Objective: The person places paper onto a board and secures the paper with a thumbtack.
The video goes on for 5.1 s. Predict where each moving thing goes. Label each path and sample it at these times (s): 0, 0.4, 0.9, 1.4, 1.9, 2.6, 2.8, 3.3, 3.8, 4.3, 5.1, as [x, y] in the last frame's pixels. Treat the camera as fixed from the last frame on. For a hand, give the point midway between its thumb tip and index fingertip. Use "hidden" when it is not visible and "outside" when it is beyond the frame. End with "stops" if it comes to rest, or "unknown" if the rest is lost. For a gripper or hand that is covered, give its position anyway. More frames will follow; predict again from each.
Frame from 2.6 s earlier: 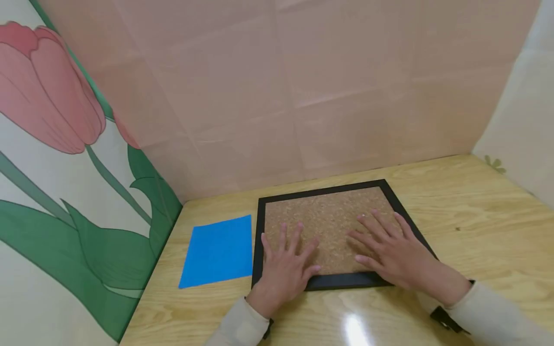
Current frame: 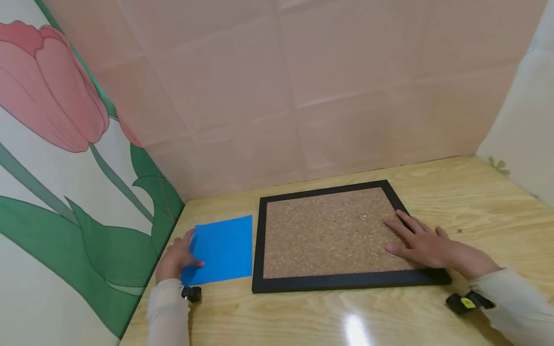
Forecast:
blue square paper: [220, 250] [218, 248] [210, 243] [206, 234] [207, 217] [235, 211] [246, 213] [286, 224] [311, 234] [315, 235] [317, 235]
left hand: [212, 246] [205, 246] [190, 240] [183, 227] [182, 219] [214, 214] [225, 213] [263, 219] [290, 230] [294, 233] [297, 237]

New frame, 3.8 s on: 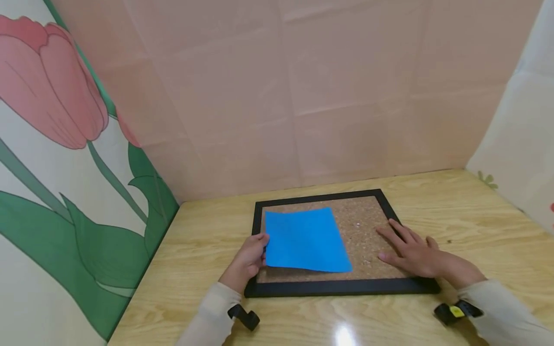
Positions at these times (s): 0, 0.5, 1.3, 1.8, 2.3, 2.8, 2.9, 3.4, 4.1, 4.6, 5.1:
left hand: [285, 234] [288, 238] [290, 242] [288, 240] [303, 249] [311, 265] [311, 266] unknown

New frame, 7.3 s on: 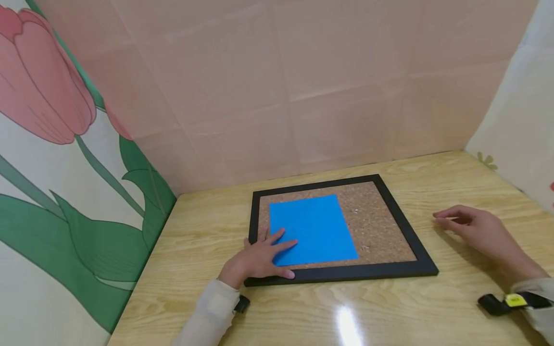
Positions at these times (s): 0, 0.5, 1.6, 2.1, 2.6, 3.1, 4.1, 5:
small metal thumbtack: [435, 217] [432, 222] [438, 218] [399, 213] [348, 206] [333, 206] stops
right hand: [450, 218] [449, 222] [451, 216] [414, 211] [361, 204] [348, 202] stops

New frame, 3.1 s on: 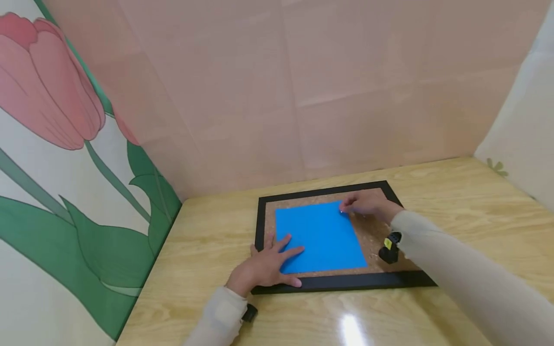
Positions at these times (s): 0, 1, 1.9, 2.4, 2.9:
right hand: [355, 208] [353, 207] [357, 209] [357, 212] [369, 219]

